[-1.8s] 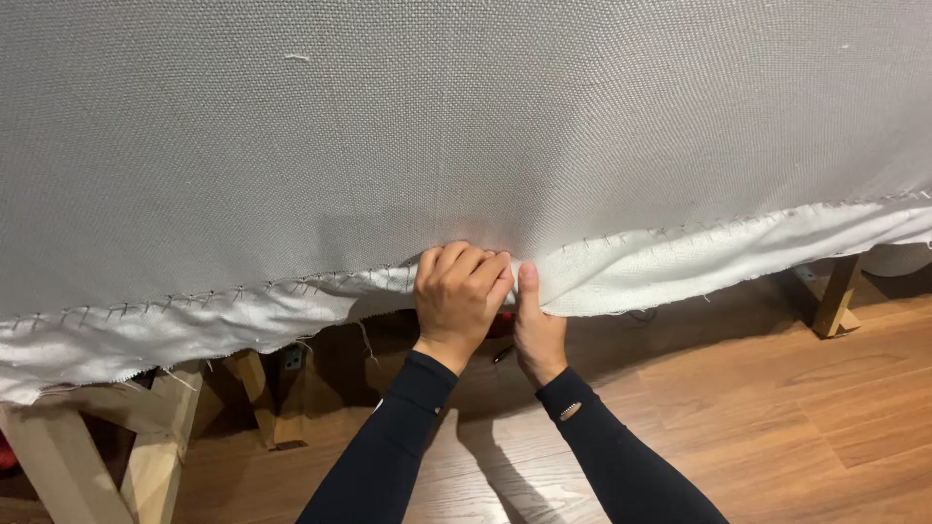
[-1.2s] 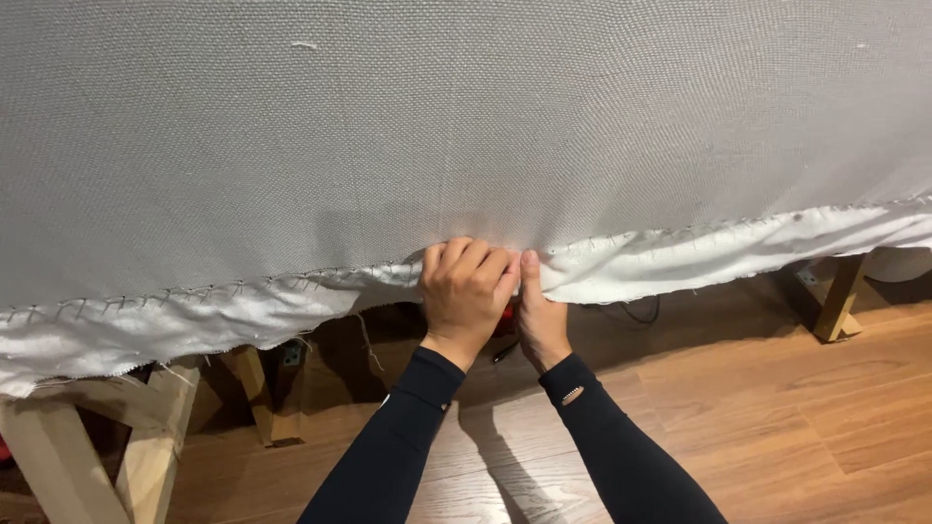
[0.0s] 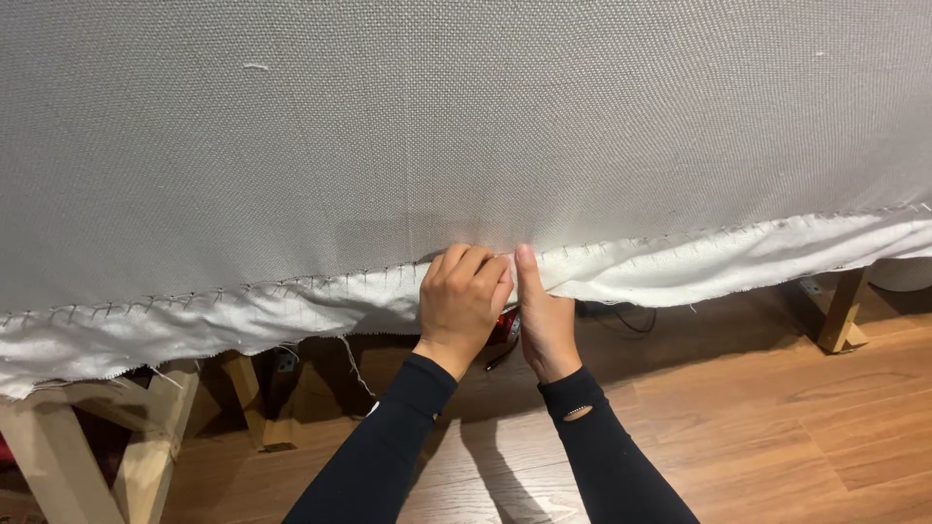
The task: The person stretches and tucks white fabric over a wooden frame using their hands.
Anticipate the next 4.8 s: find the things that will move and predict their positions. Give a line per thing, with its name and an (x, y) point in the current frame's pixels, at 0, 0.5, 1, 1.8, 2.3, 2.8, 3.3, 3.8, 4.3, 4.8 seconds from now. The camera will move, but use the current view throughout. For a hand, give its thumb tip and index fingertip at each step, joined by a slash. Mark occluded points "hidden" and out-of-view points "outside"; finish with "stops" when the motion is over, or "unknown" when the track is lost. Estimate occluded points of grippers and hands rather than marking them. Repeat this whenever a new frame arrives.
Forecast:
white woven fabric: (561, 269) (553, 274) (552, 274) (554, 275) (556, 274) (561, 278) (573, 273) (588, 274) stops
left hand: (509, 269)/(502, 267) (506, 264)/(499, 264) (509, 262)/(500, 268) (523, 261)/(504, 266) (523, 257)/(505, 266) (525, 259)/(510, 267) (526, 275)/(526, 272) (529, 270)/(546, 241) (540, 269)/(545, 243) (542, 270)/(543, 244)
right hand: (526, 252)/(519, 245) (527, 268)/(516, 259) (532, 268)/(523, 259) (538, 268)/(519, 260) (535, 268)/(517, 260) (535, 267)/(516, 260) (547, 274)/(543, 253) (556, 265)/(547, 253) stops

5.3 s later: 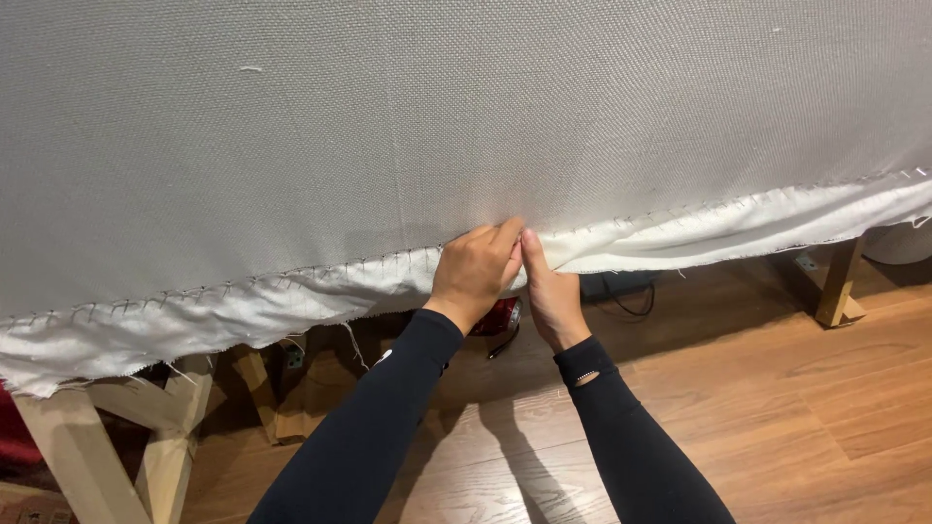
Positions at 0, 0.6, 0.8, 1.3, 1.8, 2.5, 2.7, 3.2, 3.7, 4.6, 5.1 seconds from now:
white woven fabric: (564, 247) (563, 256) (558, 260) (553, 260) (553, 260) (553, 257) (557, 255) (586, 252) (570, 245) (561, 245) (561, 253)
left hand: (522, 242)/(518, 227) (516, 242)/(514, 231) (516, 246)/(515, 233) (518, 248)/(515, 233) (520, 251)/(518, 235) (520, 248)/(517, 237) (519, 245)/(520, 232) (516, 244)/(513, 245) (517, 246)/(513, 240) (518, 234)/(510, 227) (516, 235)/(511, 225)
right hand: (531, 237)/(519, 232) (535, 250)/(521, 245) (532, 255)/(520, 249) (530, 259)/(515, 258) (530, 258)/(516, 254) (529, 253)/(514, 251) (530, 251)/(517, 249) (568, 264)/(562, 273) (537, 232)/(527, 229) (538, 239)/(534, 237) (535, 252)/(530, 244)

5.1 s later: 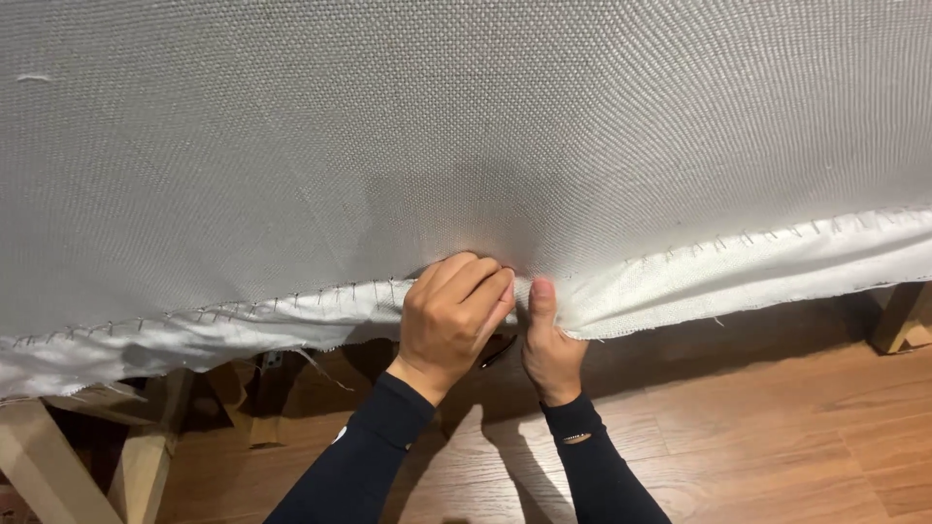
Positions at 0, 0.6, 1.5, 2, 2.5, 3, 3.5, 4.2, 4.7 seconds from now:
white woven fabric: (574, 300) (581, 302) (610, 298) (613, 301) (606, 293) (605, 291) (607, 310) stops
left hand: (513, 284)/(506, 270) (522, 293)/(519, 280) (532, 286)/(536, 273) (541, 288)/(531, 289) (541, 287)/(529, 287) (544, 288)/(533, 284) (544, 283)/(533, 279) (551, 294)/(537, 292) (561, 303)/(541, 306)
right hand: (541, 289)/(534, 276) (549, 291)/(539, 287) (585, 279)/(573, 290) (582, 276)/(566, 267) (575, 263)/(550, 263) (576, 263)/(544, 269) (575, 293)/(561, 281) (572, 302)/(555, 321) (578, 307)/(559, 326)

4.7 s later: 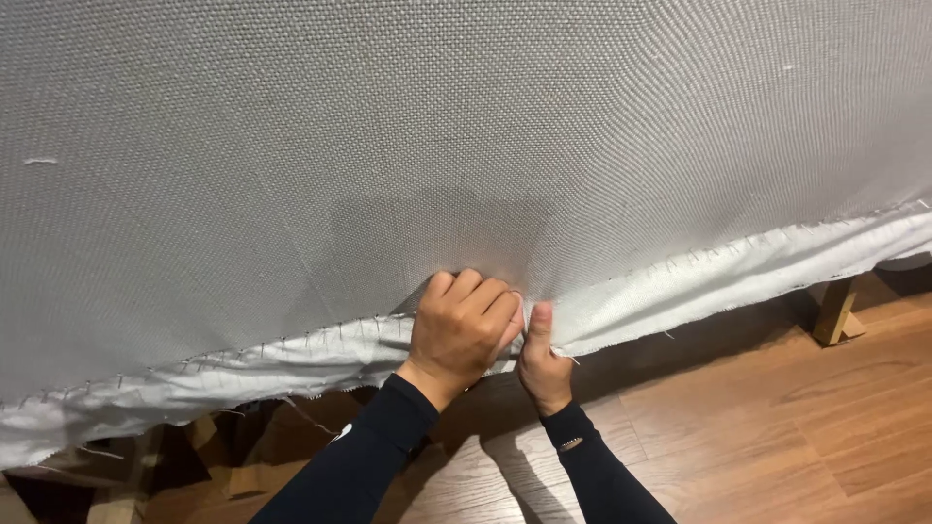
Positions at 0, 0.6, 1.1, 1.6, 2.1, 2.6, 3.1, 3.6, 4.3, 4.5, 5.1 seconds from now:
white woven fabric: (569, 316) (573, 316) (577, 317) (576, 313) (581, 310) (587, 306) (559, 306) (548, 301) (532, 313) (528, 303) (493, 307)
left hand: (523, 305)/(505, 309) (535, 304)/(532, 290) (543, 304)/(538, 288) (546, 302)/(541, 288) (551, 302)/(543, 286) (556, 300)/(552, 284) (531, 301)/(535, 278) (484, 294)/(498, 250) (513, 320)/(505, 303) (526, 348)/(509, 345) (510, 306)/(509, 287)
right hand: (542, 311)/(526, 330) (540, 311)/(518, 317) (544, 313)/(526, 304) (542, 309)/(520, 307) (544, 306)/(520, 301) (545, 296)/(518, 291) (580, 296)/(563, 281) (587, 325)/(581, 316) (559, 303)/(578, 299) (566, 298)/(570, 290) (544, 298)/(533, 284)

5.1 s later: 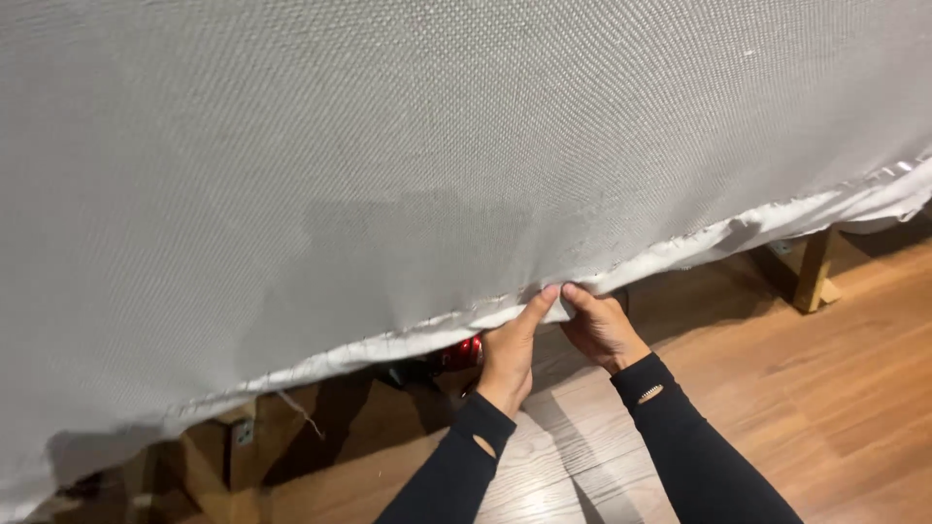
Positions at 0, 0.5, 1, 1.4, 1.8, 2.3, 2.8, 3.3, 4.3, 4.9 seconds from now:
white woven fabric: (524, 298) (589, 289) (556, 310) (560, 308) (562, 308) (553, 305) (550, 307) (551, 310) (546, 314) (543, 308)
left hand: (550, 296)/(541, 279) (549, 291)/(547, 275) (542, 295)/(539, 278) (547, 297)/(539, 274) (556, 296)/(545, 276) (543, 295)/(532, 274) (538, 292)/(520, 272) (541, 296)/(522, 274) (538, 308)/(532, 295) (540, 294)/(519, 276)
right hand: (568, 287)/(552, 276) (570, 296)/(564, 281) (565, 290)/(557, 277) (567, 287)/(552, 286) (573, 292)/(562, 292) (561, 289)/(556, 313) (561, 294)/(553, 302) (561, 290)/(538, 298) (556, 309)/(540, 317) (548, 299)/(534, 308)

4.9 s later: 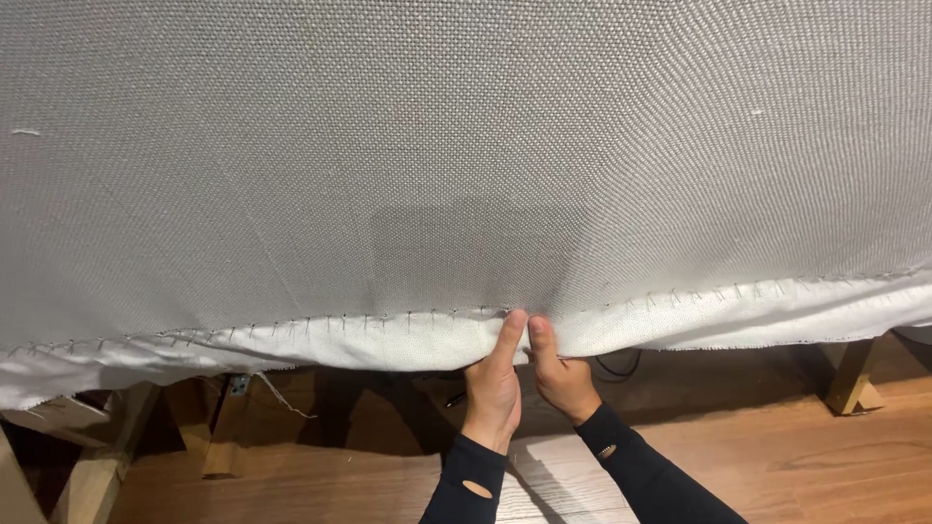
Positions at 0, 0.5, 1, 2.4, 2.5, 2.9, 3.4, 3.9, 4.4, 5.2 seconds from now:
white woven fabric: (526, 335) (528, 333) (564, 332) (558, 338) (557, 338) (554, 338) (557, 335) (576, 330) (585, 333) (587, 333)
left hand: (517, 319)/(504, 295) (516, 313)/(503, 294) (553, 322)/(543, 299) (549, 324)/(557, 310) (547, 322)/(551, 302) (548, 321)/(549, 308) (553, 316)/(555, 311) (557, 315)/(553, 298) (576, 313)/(584, 297) (578, 313)/(573, 287)
right hand: (537, 327)/(522, 334) (537, 322)/(517, 320) (581, 319)/(571, 308) (575, 329)/(560, 348) (574, 331)/(560, 350) (571, 329)/(557, 345) (571, 325)/(555, 333) (607, 316)/(586, 308) (600, 324)/(579, 320) (603, 325)/(579, 325)

